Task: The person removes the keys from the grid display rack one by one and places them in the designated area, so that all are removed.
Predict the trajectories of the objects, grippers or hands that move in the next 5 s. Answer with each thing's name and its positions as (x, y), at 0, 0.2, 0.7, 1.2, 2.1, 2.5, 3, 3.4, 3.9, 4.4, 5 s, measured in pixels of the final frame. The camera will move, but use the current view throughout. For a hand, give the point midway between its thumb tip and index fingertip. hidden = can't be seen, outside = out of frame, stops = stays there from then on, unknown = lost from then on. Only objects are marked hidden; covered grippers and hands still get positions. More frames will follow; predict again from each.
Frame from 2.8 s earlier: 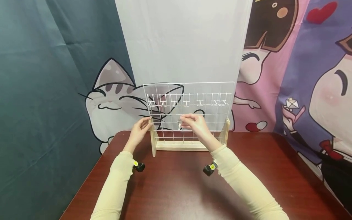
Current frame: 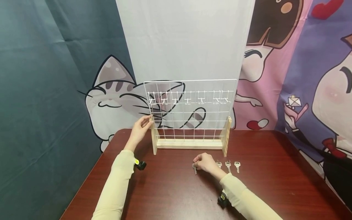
right hand: (193, 166) (193, 166) (194, 166) (195, 163) (183, 128) (173, 114) (166, 109) (163, 109) stops

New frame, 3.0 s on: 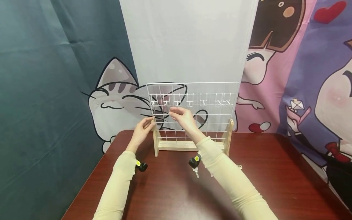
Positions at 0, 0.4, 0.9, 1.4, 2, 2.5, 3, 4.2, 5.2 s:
silver key: (166, 108) (166, 108) (164, 110) (163, 112) (164, 113) (163, 117) (177, 130) (185, 157) (183, 169)
right hand: (169, 111) (166, 111) (164, 108) (162, 109) (164, 109) (164, 113) (176, 126) (184, 152) (186, 165)

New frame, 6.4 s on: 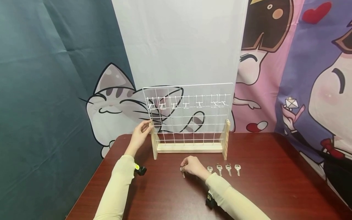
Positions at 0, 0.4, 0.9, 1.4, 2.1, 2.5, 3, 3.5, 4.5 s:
right hand: (181, 170) (183, 170) (198, 154) (209, 154) (195, 170) (195, 168) (185, 143) (163, 121) (147, 112)

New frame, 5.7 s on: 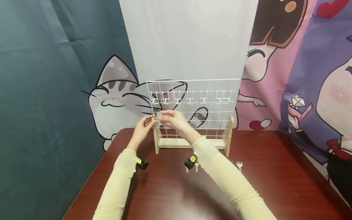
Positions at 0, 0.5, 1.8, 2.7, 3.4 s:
silver key: (158, 118) (173, 138) (179, 166) stops
right hand: (158, 116) (172, 137) (178, 165) (176, 165) (176, 165)

